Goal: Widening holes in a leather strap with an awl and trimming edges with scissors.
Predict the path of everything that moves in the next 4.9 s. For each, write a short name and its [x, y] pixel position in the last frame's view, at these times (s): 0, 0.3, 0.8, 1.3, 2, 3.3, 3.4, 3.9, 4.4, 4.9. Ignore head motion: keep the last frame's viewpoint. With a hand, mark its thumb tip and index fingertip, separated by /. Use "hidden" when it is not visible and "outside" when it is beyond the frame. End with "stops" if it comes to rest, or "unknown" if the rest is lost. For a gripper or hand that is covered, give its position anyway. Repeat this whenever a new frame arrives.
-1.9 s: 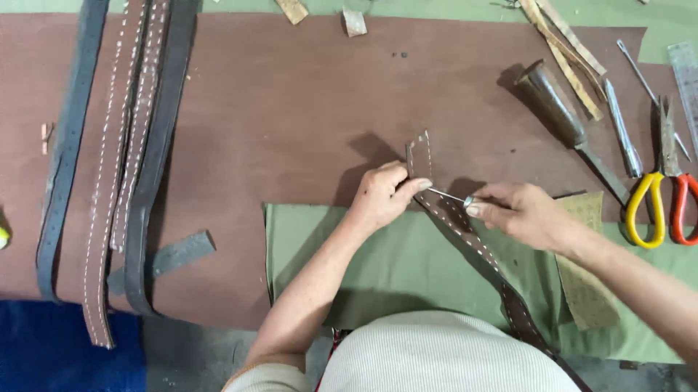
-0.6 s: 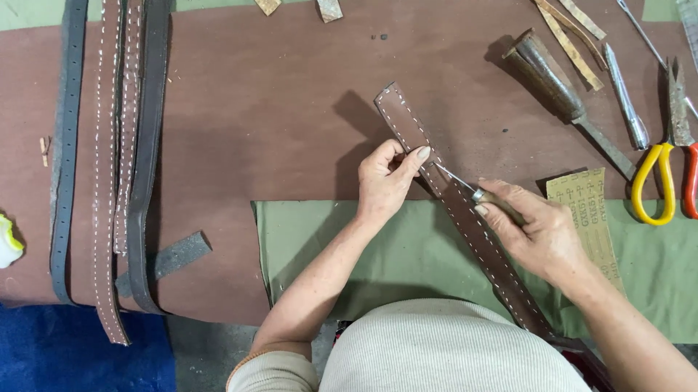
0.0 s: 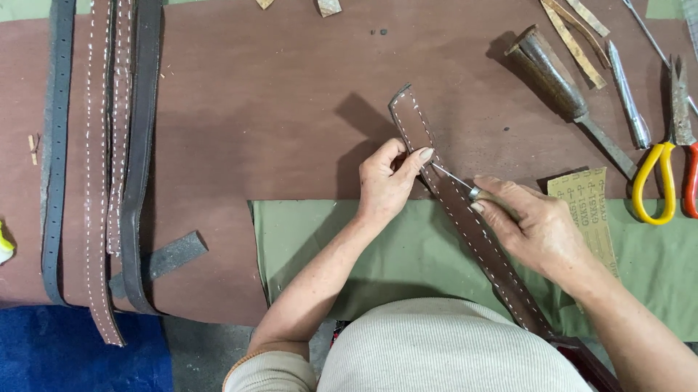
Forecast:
awl with wooden handle: [480, 196] [478, 194] [479, 192] [469, 181] [476, 160] [460, 187] [460, 183] [456, 186] [473, 193] [464, 173]
left hand: [427, 150]/[419, 162] [424, 148]/[408, 166] [423, 147]/[407, 161] [423, 147]/[396, 165] [423, 156]/[402, 168] [415, 157]/[408, 159] [414, 157]/[408, 159] [417, 157]/[408, 157] [424, 158]/[411, 162] [423, 159]/[406, 172]
right hand: [478, 211]/[478, 179] [478, 209]/[477, 178] [479, 209]/[478, 177] [475, 199]/[466, 167] [465, 167]/[463, 169] [461, 188]/[461, 189] [461, 199]/[457, 180] [461, 184]/[458, 191] [490, 187]/[464, 185] [479, 185]/[470, 164]

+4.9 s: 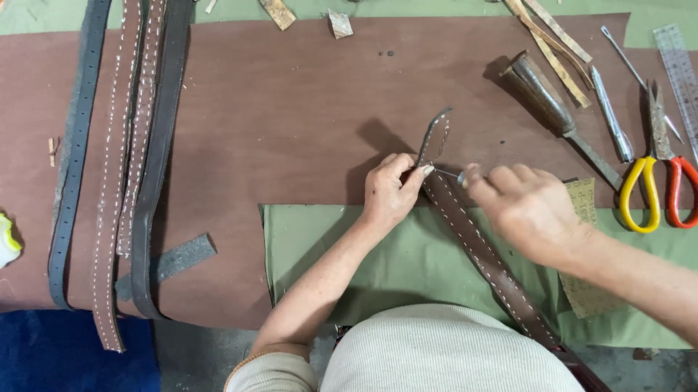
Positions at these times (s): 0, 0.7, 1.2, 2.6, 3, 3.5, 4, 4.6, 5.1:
brown leather strap with white stitching: [467, 232] [465, 232] [463, 235] [474, 227] [461, 213] [454, 208] [462, 221] [454, 206] [454, 215]
awl with wooden handle: [467, 180] [463, 191] [459, 197] [467, 184] [455, 194] [458, 192] [463, 187] [448, 206] [458, 194]
left hand: [427, 168]/[412, 180] [423, 168]/[418, 169] [423, 166]/[417, 169] [418, 158]/[413, 155] [411, 156]/[411, 160] stops
right hand: [481, 191]/[472, 170] [463, 198]/[463, 196] [467, 190]/[454, 197] [467, 197]/[475, 181] [459, 207]/[465, 199] [458, 211]/[472, 202] [466, 207]/[480, 201] [456, 215]/[456, 235] [466, 212]/[471, 207]

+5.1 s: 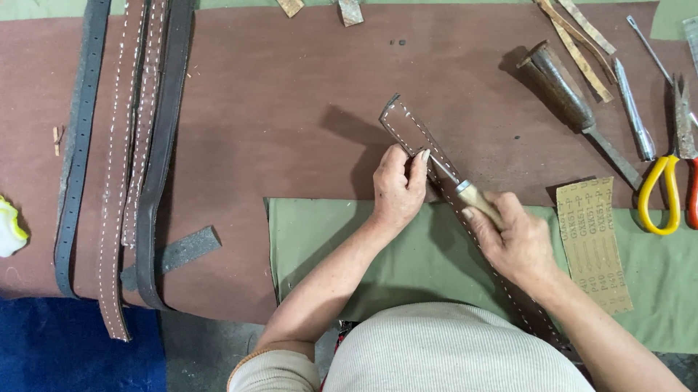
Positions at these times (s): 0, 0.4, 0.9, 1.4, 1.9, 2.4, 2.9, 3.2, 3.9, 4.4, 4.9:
brown leather strap with white stitching: [462, 213] [460, 197] [466, 217] [474, 127] [479, 149] [470, 163] [466, 173] [469, 164] [462, 171] [459, 163] [456, 159]
awl with wooden handle: [467, 192] [458, 201] [472, 183] [468, 132] [459, 122] [464, 123] [464, 121] stops
left hand: [422, 152]/[415, 157] [419, 153]/[415, 160] [419, 155]/[414, 156] [441, 86]/[437, 93] [430, 76]/[432, 86] [427, 76]/[424, 88] [432, 75]/[423, 85] [432, 72]/[425, 85] [434, 81]/[427, 83] [434, 71]/[430, 82] [428, 59]/[422, 84]
right hand: [475, 210]/[480, 205] [470, 213]/[465, 222] [472, 198]/[483, 185] [462, 138]/[462, 138] [461, 124]/[455, 126] [462, 128]/[459, 129] [472, 116]/[458, 130] [467, 127]/[470, 127] [477, 118]/[460, 133] [474, 120]/[465, 125] [470, 125]/[469, 121]

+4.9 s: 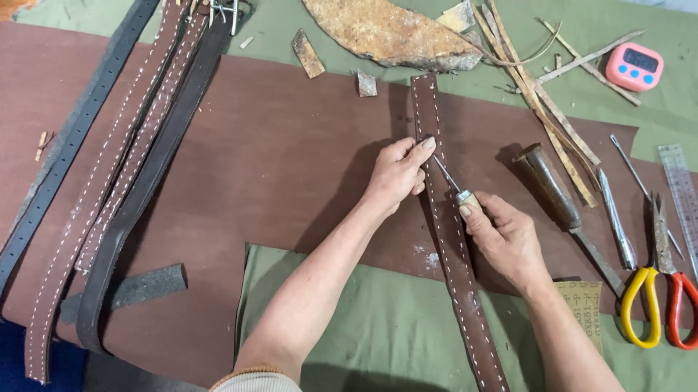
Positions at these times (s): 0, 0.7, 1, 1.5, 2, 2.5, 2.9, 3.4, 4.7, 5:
brown leather strap with white stitching: [449, 236] [447, 227] [450, 220] [450, 233] [448, 238] [451, 236] [451, 231] [445, 227] [455, 226] [451, 226]
left hand: [433, 139]/[425, 159] [434, 137]/[424, 160] [441, 158]/[436, 163] [438, 158]/[435, 159] [431, 158]/[431, 150] [437, 157]/[436, 156] [438, 151]/[433, 167] [433, 147]/[426, 166] [439, 158]/[430, 168] [438, 160]/[429, 167]
right hand: [467, 206]/[465, 202] [469, 206]/[460, 202] [474, 200]/[464, 207] [483, 197]/[474, 209] [459, 209]/[464, 198] [476, 200]/[467, 208] [455, 215]/[469, 194] [477, 205]/[465, 212] [477, 207]/[473, 195] [468, 208]/[474, 190]

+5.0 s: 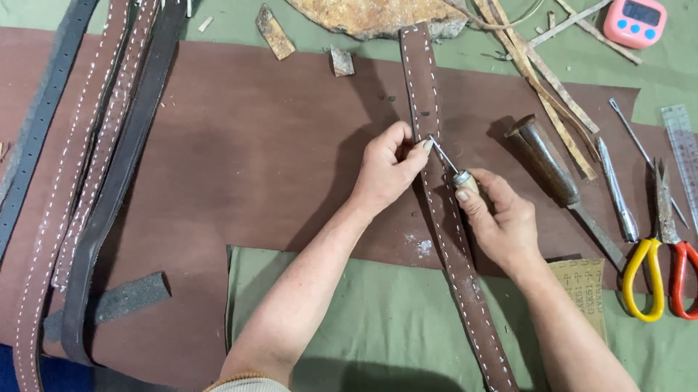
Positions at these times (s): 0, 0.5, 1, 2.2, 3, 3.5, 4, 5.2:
brown leather strap with white stitching: [444, 212] [443, 221] [441, 220] [443, 214] [448, 224] [448, 228] [451, 243] [454, 260]
awl with wooden handle: [464, 181] [462, 182] [465, 190] [465, 188] [469, 191] [483, 198] [458, 168] [458, 132]
dark mallet with flat metal handle: [553, 176] [553, 176] [553, 176] [553, 176] [553, 176] [553, 176] [553, 176] [575, 160]
left hand: [427, 142]/[417, 150] [423, 140]/[420, 141] [424, 136]/[421, 138] [427, 141]/[423, 144] [430, 147]/[433, 144] [433, 153]/[408, 174] [415, 149]/[405, 143] [453, 162]/[450, 133]
right hand: [461, 192]/[467, 172] [459, 194]/[466, 177] [479, 185]/[458, 201] [469, 193]/[457, 187] [466, 199]/[469, 190] [480, 214]/[487, 199] [467, 168]/[485, 174] [567, 189]/[589, 184]

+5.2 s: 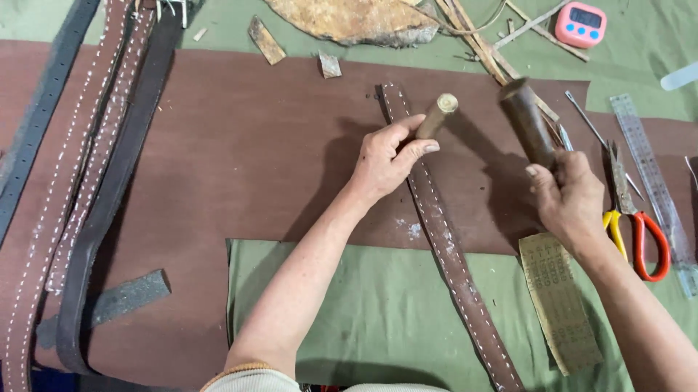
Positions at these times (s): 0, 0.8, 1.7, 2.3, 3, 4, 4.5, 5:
brown leather strap with white stitching: [442, 237] [442, 237] [442, 237] [433, 220] [436, 225] [442, 227] [441, 223] [442, 217]
awl with wooden handle: [434, 120] [430, 123] [448, 140] [475, 163] [448, 181] [453, 181] stops
dark mallet with flat metal handle: [537, 142] [635, 87] [539, 145] stops
left hand: [432, 145]/[427, 122] [430, 147]/[427, 129] [426, 149]/[426, 127] [417, 139]/[390, 158] [411, 145]/[404, 150] [411, 147]/[403, 148] [411, 145]/[403, 146] [419, 140]/[411, 143]
right hand: [532, 168]/[551, 163] [572, 130]/[591, 96] [444, 149]/[449, 124] [476, 174]/[498, 157] [457, 193]/[460, 188] [451, 193]/[456, 180] [450, 190]/[460, 173] [460, 181]/[455, 179]

